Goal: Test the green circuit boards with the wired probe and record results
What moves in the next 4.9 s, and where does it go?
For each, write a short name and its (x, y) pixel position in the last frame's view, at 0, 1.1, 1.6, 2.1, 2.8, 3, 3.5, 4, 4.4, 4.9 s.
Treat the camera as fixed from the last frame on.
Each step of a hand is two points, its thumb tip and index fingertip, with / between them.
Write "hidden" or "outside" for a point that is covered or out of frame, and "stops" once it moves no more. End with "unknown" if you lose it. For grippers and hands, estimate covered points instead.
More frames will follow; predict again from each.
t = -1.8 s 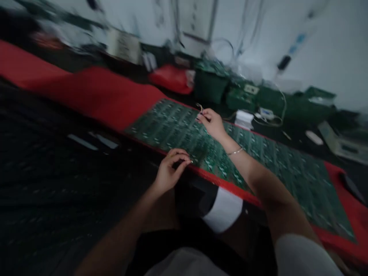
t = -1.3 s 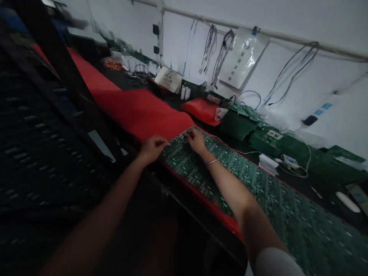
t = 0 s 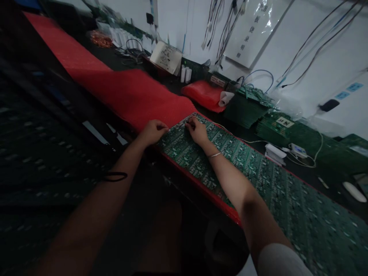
small black test probe on a white wire: (187, 123) (188, 124) (187, 124) (187, 125) (213, 136) (227, 152) (235, 159) (241, 161) stops
left hand: (169, 130)/(167, 130) (170, 129)/(170, 130) (173, 129)/(172, 132) (171, 130)/(172, 129) (217, 206)/(221, 200) (252, 265)/(267, 257) (256, 272)/(275, 259) (252, 249)/(261, 249) (253, 261)/(273, 255) (249, 263)/(270, 258)
right hand: (185, 124)/(188, 125) (185, 124)/(187, 124) (185, 125)/(186, 124) (185, 125)/(185, 124) (212, 134)/(211, 136) (224, 153)/(226, 157) (234, 159)/(233, 163) (250, 155)/(236, 166) (236, 158)/(234, 163) (243, 160)/(233, 163)

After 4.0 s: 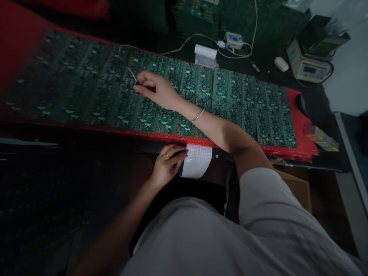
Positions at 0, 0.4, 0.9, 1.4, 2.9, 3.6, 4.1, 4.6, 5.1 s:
small black test probe on a white wire: (137, 84) (138, 84) (137, 83) (138, 84) (137, 84) (85, 65) (54, 60) (57, 61) (57, 62)
left hand: (185, 156)/(190, 153) (189, 162)/(196, 151) (187, 165)/(195, 154) (185, 157)/(188, 156) (191, 159)/(198, 152) (95, 128)/(86, 120) (1, 92)/(8, 94) (21, 89)/(25, 91) (31, 88)/(34, 90)
right hand: (135, 67)/(143, 94) (127, 82)/(141, 92) (130, 79)/(141, 92) (132, 82)/(143, 90) (132, 87)/(142, 90) (74, 68)/(95, 71) (46, 60)/(62, 62) (54, 66)/(61, 66) (53, 67)/(61, 67)

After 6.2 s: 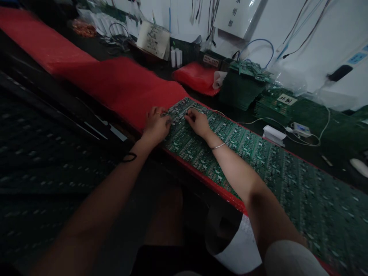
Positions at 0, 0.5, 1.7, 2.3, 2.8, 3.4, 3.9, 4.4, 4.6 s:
small black test probe on a white wire: (187, 114) (197, 114) (199, 121) (198, 121) (199, 120) (212, 125) stops
left hand: (169, 122)/(173, 121) (169, 127)/(175, 120) (179, 127)/(180, 120) (183, 129)/(185, 124) (183, 130)/(185, 129) (184, 136)/(188, 134) (183, 135)/(187, 134) (196, 137)/(197, 131) (195, 135)/(196, 131)
right hand: (184, 116)/(187, 116) (193, 115)/(197, 117) (195, 123)/(197, 122) (195, 123)/(197, 123) (194, 122)/(197, 123) (209, 128)/(212, 129) stops

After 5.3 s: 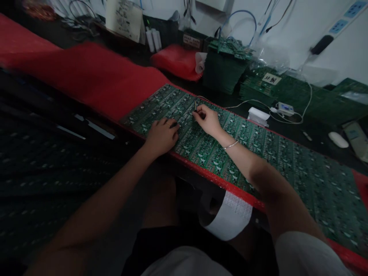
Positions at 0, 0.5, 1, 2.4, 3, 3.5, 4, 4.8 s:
small black test probe on a white wire: (196, 111) (226, 123) (224, 121) (222, 120) (207, 116) stops
left hand: (177, 133)/(181, 128) (175, 132)/(181, 126) (236, 210)/(242, 207) (234, 201)/(237, 202) (190, 142)/(189, 142) (186, 141)/(185, 142) (186, 131)/(187, 132) (191, 127)/(192, 128)
right hand: (192, 112)/(196, 114) (221, 124)/(225, 126) (216, 121)/(224, 124) (218, 122)/(222, 124) (203, 118)/(207, 120) stops

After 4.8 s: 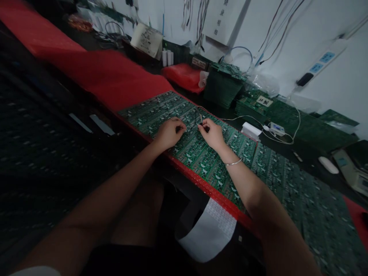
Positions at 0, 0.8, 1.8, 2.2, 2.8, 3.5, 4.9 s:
small black test probe on a white wire: (201, 123) (197, 125) (203, 123) (203, 123) (201, 124) (200, 124) (215, 131)
left hand: (184, 129)/(186, 130) (184, 133)/(186, 135) (183, 138)/(184, 140) (183, 137)/(184, 139) (183, 138)/(184, 139) (197, 141)/(198, 143) (199, 149)/(199, 142)
right hand: (198, 125)/(201, 127) (194, 126)/(196, 129) (200, 123)/(204, 127) (198, 123)/(203, 128) (196, 123)/(201, 128) (197, 125)/(201, 128) (210, 131)/(214, 135)

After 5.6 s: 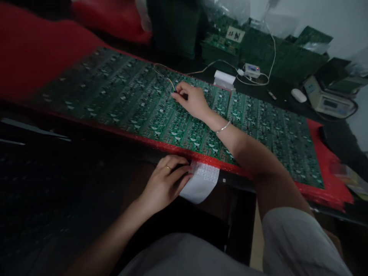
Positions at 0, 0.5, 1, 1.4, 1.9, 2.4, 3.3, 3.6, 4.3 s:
small black test probe on a white wire: (175, 91) (174, 91) (176, 93) (177, 88) (181, 87) (182, 87) (194, 97) stops
left hand: (189, 173)/(192, 169) (204, 180)/(208, 178) (203, 181)/(208, 178) (205, 181)/(208, 181) (174, 115)/(175, 118) (177, 115)/(180, 115) (183, 132)/(185, 124) (197, 166)/(201, 162) (211, 181)/(212, 180)
right hand: (172, 95)/(175, 96) (171, 94)/(174, 95) (172, 95)/(175, 96) (173, 90)/(176, 93) (174, 87)/(181, 92) (175, 87)/(183, 92) (188, 99)/(194, 102) (189, 100)/(193, 102) (189, 99)/(192, 100)

